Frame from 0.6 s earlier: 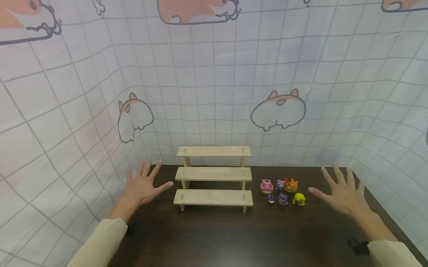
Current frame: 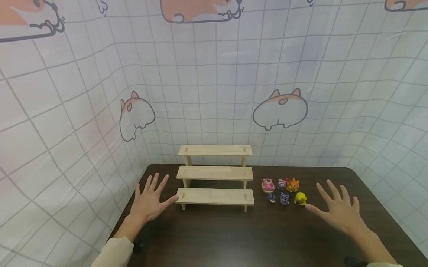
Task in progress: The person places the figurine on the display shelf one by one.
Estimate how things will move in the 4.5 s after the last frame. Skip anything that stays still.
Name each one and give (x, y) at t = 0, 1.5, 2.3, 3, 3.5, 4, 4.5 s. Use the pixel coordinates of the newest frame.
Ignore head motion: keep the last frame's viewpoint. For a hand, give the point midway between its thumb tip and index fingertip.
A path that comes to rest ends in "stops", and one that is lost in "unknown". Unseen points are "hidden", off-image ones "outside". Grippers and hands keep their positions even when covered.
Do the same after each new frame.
yellow figurine: (300, 199) (300, 198) (300, 198) (303, 199) (296, 197) (273, 193) (246, 188)
left hand: (173, 184) (178, 188) stops
right hand: (308, 191) (297, 192) (297, 193) (300, 192) (292, 191) (270, 187) (243, 183)

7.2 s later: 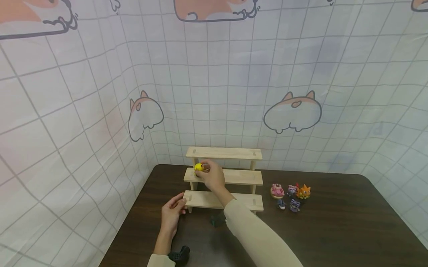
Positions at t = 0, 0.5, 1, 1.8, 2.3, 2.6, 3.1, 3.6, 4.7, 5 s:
purple figurine with black pointed ears: (295, 205) (295, 205) (295, 205) (295, 205) (295, 205) (295, 205) (294, 204) (295, 204) (292, 195) (281, 192)
right hand: (198, 166) (198, 166) (204, 167) (271, 185) (297, 191) (297, 194) (292, 197) (292, 197) (289, 188) (279, 188)

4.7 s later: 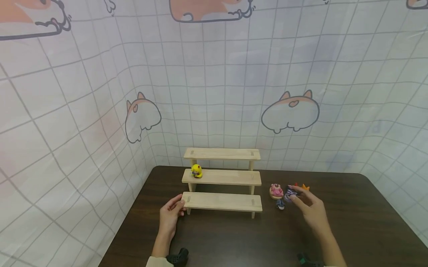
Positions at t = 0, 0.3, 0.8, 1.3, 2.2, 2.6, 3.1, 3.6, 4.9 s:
purple figurine with black pointed ears: (291, 195) (280, 193) (265, 195) (249, 192) (229, 172) (223, 172) stops
right hand: (288, 188) (278, 188) (263, 190) (248, 187) (228, 167) (223, 167) (219, 166) (219, 166) (247, 177)

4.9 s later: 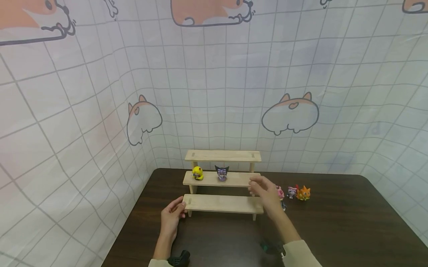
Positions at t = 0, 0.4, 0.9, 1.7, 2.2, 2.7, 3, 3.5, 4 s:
small blue-gray figurine: (282, 206) (282, 206) (282, 206) (281, 205) (280, 204) (280, 205) (281, 205) (280, 203) (279, 198)
right hand: (248, 178) (273, 183) (283, 190) (278, 198) (277, 200) (277, 199) (278, 198) (278, 195) (277, 190)

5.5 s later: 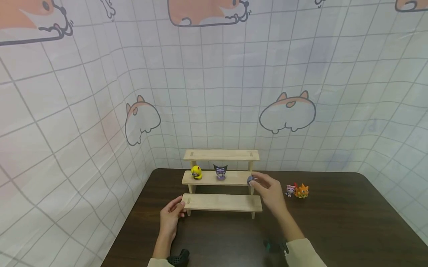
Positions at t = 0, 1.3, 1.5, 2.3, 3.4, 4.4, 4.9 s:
small blue-gray figurine: (251, 180) (243, 175) stops
right hand: (249, 176) (241, 171) (241, 171) (241, 171) (254, 175) (303, 187) (306, 188)

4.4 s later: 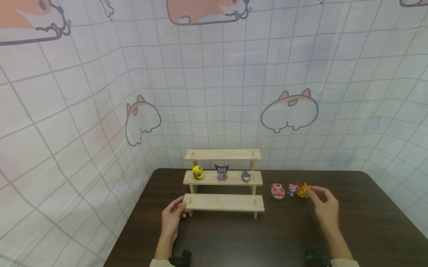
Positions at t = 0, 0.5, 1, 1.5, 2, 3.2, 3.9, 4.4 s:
orange spiky figurine: (304, 191) (304, 191) (305, 190) (305, 190) (307, 190) (310, 192) (302, 188) (290, 188)
right hand: (306, 186) (308, 187) (302, 186) (302, 186) (304, 186) (306, 189) (299, 185) (286, 186)

